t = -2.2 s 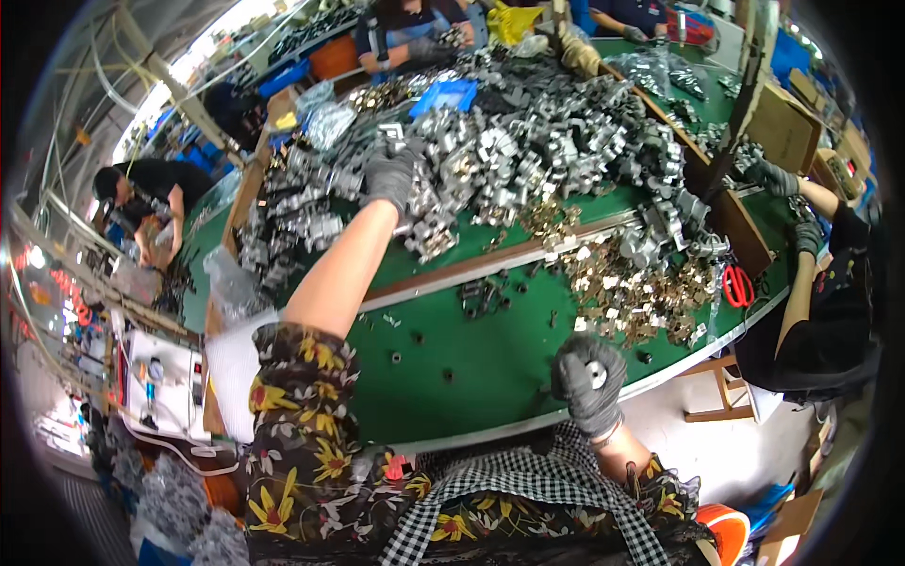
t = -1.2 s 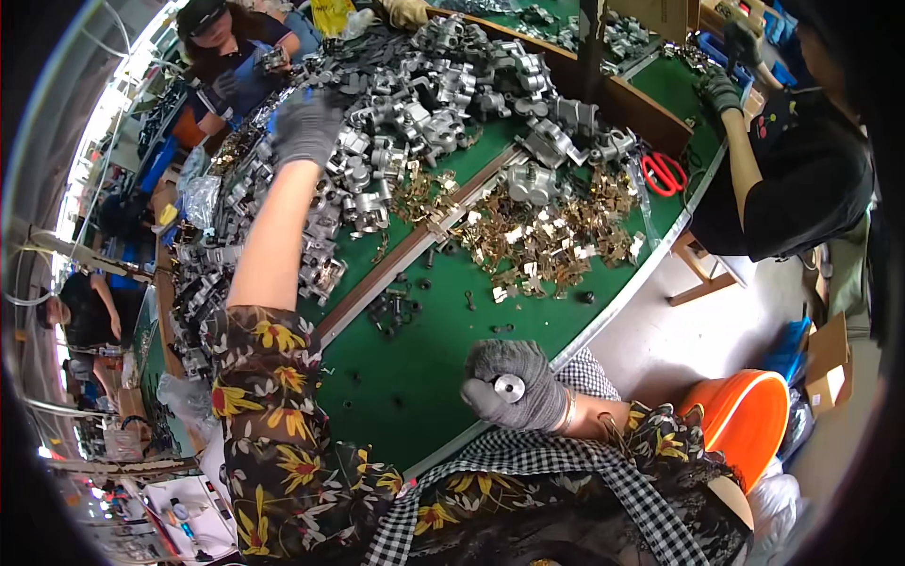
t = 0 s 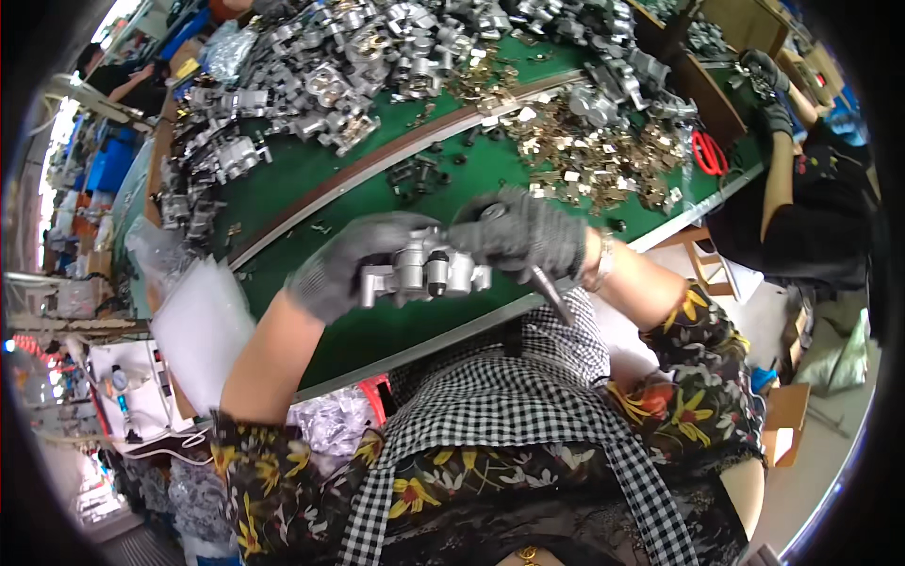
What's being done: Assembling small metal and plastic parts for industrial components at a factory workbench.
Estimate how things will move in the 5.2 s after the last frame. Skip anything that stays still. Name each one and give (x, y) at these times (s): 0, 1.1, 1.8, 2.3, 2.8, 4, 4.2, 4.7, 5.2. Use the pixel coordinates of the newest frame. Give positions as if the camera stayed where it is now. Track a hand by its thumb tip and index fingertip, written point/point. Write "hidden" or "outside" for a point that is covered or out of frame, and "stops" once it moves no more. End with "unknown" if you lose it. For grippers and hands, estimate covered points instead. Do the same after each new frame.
steel rod tool with round end: (534, 272) hidden (434, 290) (387, 354) (430, 275) hidden hidden (382, 339) hidden
silver brake caliper body: (426, 272) (418, 328) (418, 343) (398, 386) (401, 384) (403, 370) (399, 367) (373, 374) (276, 90)
brass spring clip: hidden hidden (423, 343) (402, 379) (406, 376) (398, 360) (397, 357) (372, 363) hidden
left hand: (398, 231)/(436, 238) (373, 298)/(423, 294) (380, 314)/(420, 313) (361, 381)/(379, 358) (369, 373)/(374, 351) (355, 363)/(380, 347) (356, 364)/(383, 357) (326, 366)/(364, 355) (287, 77)/(285, 79)
right hand: (457, 240)/(456, 233) (564, 191)/(577, 183) (426, 320)/(419, 305) (384, 363)/(377, 361) (397, 346)/(381, 346) (311, 404)/(301, 392) (310, 402)/(300, 400) (366, 287)/(343, 267) (521, 221)/(519, 246)

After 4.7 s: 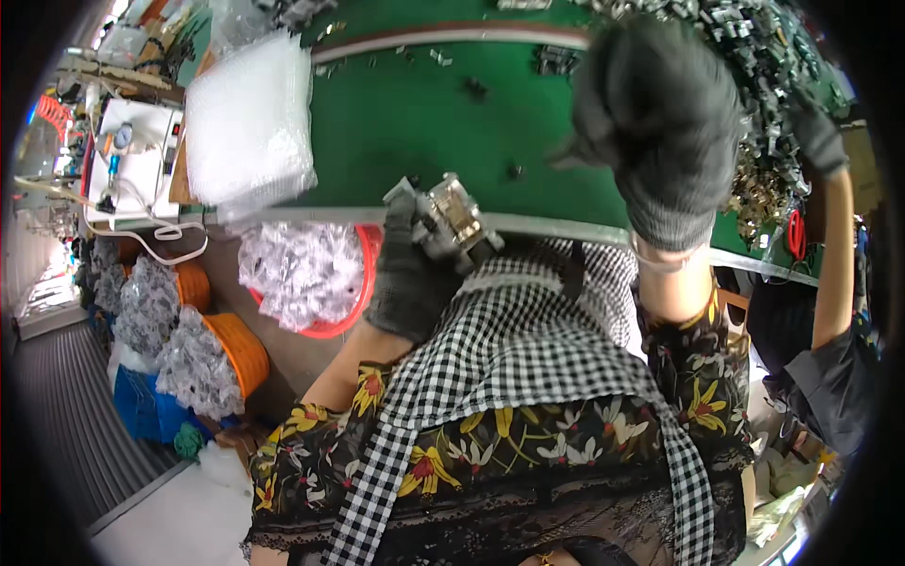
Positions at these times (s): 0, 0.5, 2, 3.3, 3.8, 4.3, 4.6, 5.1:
steel rod tool with round end: (568, 156) hidden (715, 180) (736, 156) (754, 196) (788, 210) stops
silver brake caliper body: (450, 219) outside hidden hidden hidden hidden hidden hidden
silver brake caliper body: hidden hidden (578, 83) (549, 159) stops
left hand: (404, 183)/(451, 195) outside (570, 113)/(567, 88) (692, 40)/(691, 49) (706, 80)/(699, 81) (706, 17)/(702, 14) (718, 29)/(706, 18) (703, 24)/(702, 25)
right hand: (606, 89)/(581, 60) (700, 159)/(681, 180) (691, 137)/(693, 163) (695, 60)/(696, 65) (749, 81)/(739, 110) (812, 117)/(794, 120) (805, 107)/(787, 116) (806, 118)/(790, 128)

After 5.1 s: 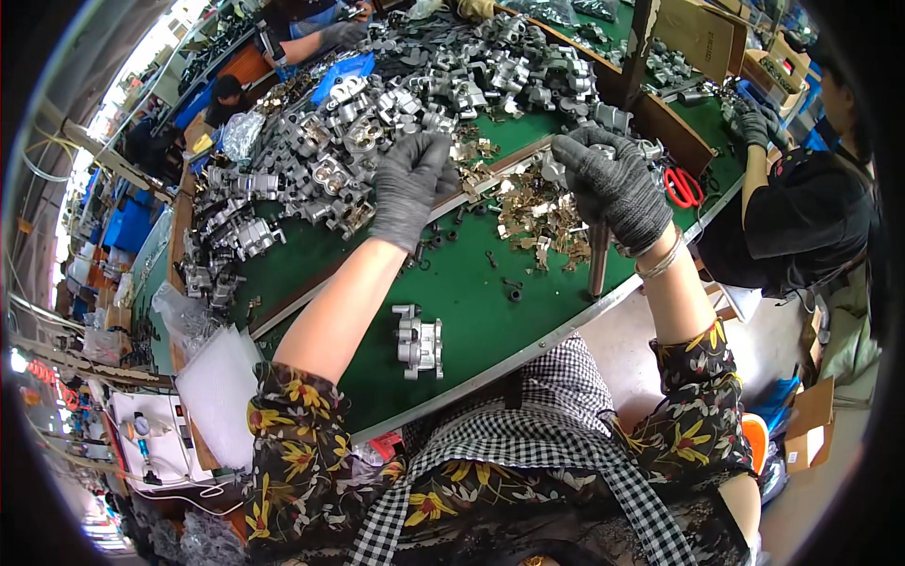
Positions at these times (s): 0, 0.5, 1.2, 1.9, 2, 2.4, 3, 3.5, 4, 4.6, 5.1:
steel rod tool with round end: (600, 233) (507, 317) (459, 265) (484, 349) (430, 341) (412, 401) (392, 411) (388, 398) (383, 385) (388, 382) hidden
silver brake caliper body: (419, 344) (419, 344) (419, 344) (413, 366) (409, 387) (416, 434) (417, 433) (414, 433) (414, 423) stops
brass spring clip: hidden (443, 257) (406, 314) (414, 366) (415, 387) (420, 430) (419, 427) (416, 427) (411, 414) stops
left hand: (448, 144)/(451, 143) (410, 249)/(426, 242) (370, 297)/(386, 292) (401, 366)/(420, 351) (409, 396)/(419, 371) (408, 428)/(415, 412) (402, 433)/(404, 412) (391, 427)/(400, 408) (382, 416)/(401, 405) (376, 413)/(398, 403) unknown
right hand: (559, 140)/(563, 155) (449, 242)/(439, 254) (418, 298)/(420, 272) (419, 349)/(416, 339) (417, 368)/(410, 358) (416, 408)/(409, 406) (395, 415)/(384, 416) (403, 408)/(393, 407) (391, 401)/(379, 386) (395, 397)/(389, 392) (403, 401)/(406, 395)

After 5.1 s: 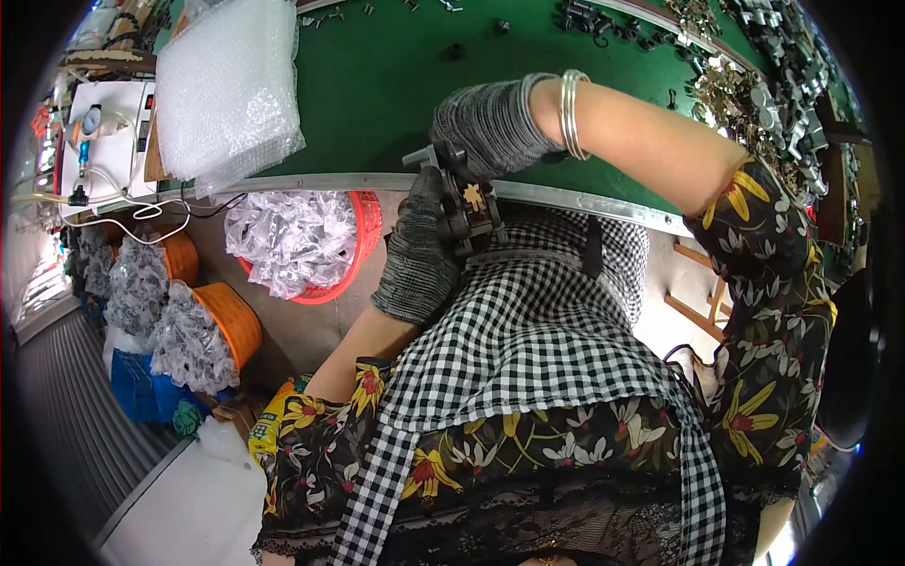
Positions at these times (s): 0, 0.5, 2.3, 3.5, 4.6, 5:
steel rod tool with round end: hidden hidden (711, 176) (738, 200) (732, 198) (724, 179)
silver brake caliper body: hidden hidden hidden hidden (782, 60) (718, 3)
right hand: (476, 166)/(481, 161) (478, 165)/(485, 164) (791, 135)/(767, 90) (709, 158)/(728, 159) (711, 161)/(733, 170) (703, 132)/(706, 148)

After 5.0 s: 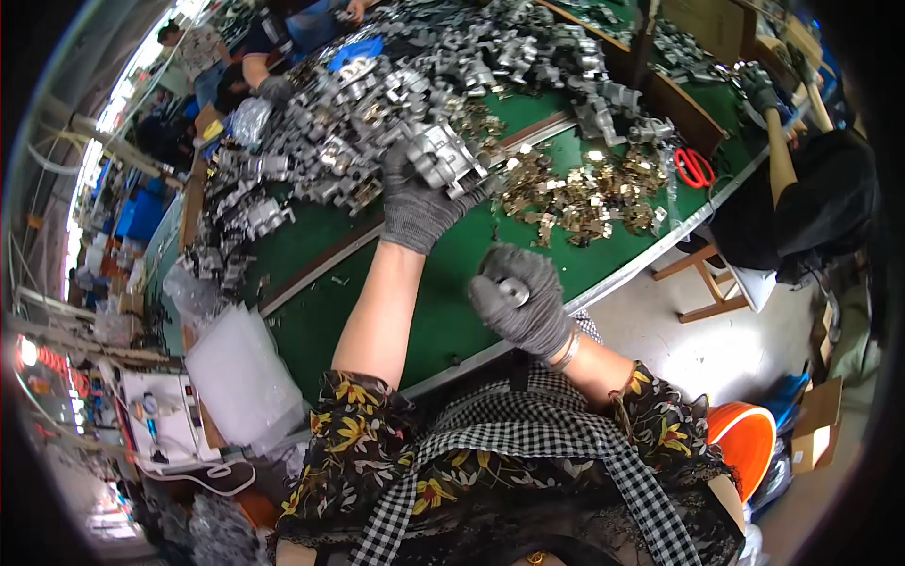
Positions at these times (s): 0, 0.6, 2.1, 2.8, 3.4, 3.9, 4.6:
steel rod tool with round end: (512, 293) (540, 197) (518, 180) hidden hidden (511, 317) (436, 303)
silver brake caliper body: (444, 158) (394, 384) (419, 363) (421, 366) (423, 369) (411, 339) (407, 351)
brass spring clip: hidden hidden hidden hidden hidden (432, 302) (404, 344)
left hand: (400, 139)/(437, 136) (364, 373)/(384, 370) (392, 354)/(416, 343) (395, 356)/(418, 343) (396, 361)/(420, 345) (412, 337)/(417, 320) (379, 339)/(398, 323)
right hand: (470, 287)/(486, 288) (460, 174)/(474, 150) (514, 196)/(519, 195) (533, 204)/(534, 196) (535, 201)/(529, 195) (461, 298)/(443, 292) (416, 339)/(429, 321)

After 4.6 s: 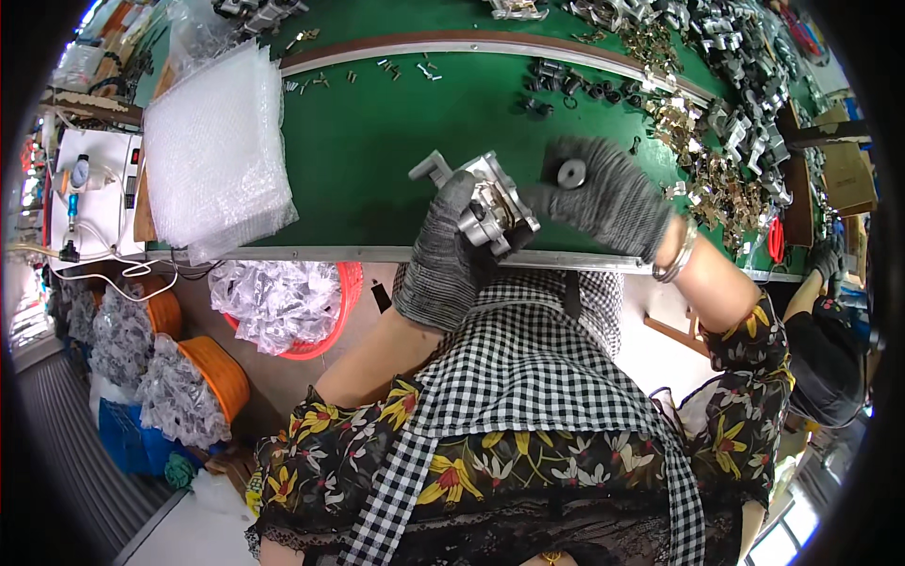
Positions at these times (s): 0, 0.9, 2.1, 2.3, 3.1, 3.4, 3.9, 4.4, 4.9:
steel rod tool with round end: (571, 174) (509, 194) (537, 201) (551, 204) (486, 201) (481, 197) (478, 210) (466, 231) (455, 241)
silver brake caliper body: (489, 205) (482, 248) (472, 268) (474, 264) (458, 266) (460, 269) (459, 271) (453, 280) (450, 285)
brass spring clip: (489, 195) (495, 250) (485, 262) (485, 259) (473, 264) (471, 263) (472, 266) (464, 273) (462, 279)
left hand: (466, 171)/(491, 164) (455, 187)/(491, 210) (439, 210)/(484, 230) (438, 204)/(485, 224) (423, 204)/(458, 223) (427, 208)/(469, 225) (433, 211)/(466, 226) (421, 228)/(458, 239) (411, 238)/(451, 249)
right hand: (523, 200)/(539, 186) (504, 217)/(500, 204) (491, 234)/(481, 221) (493, 230)/(486, 225) (489, 233)/(479, 224) (487, 231)/(474, 221) (481, 234)/(472, 226) (470, 229)/(457, 230) (445, 237)/(430, 243)

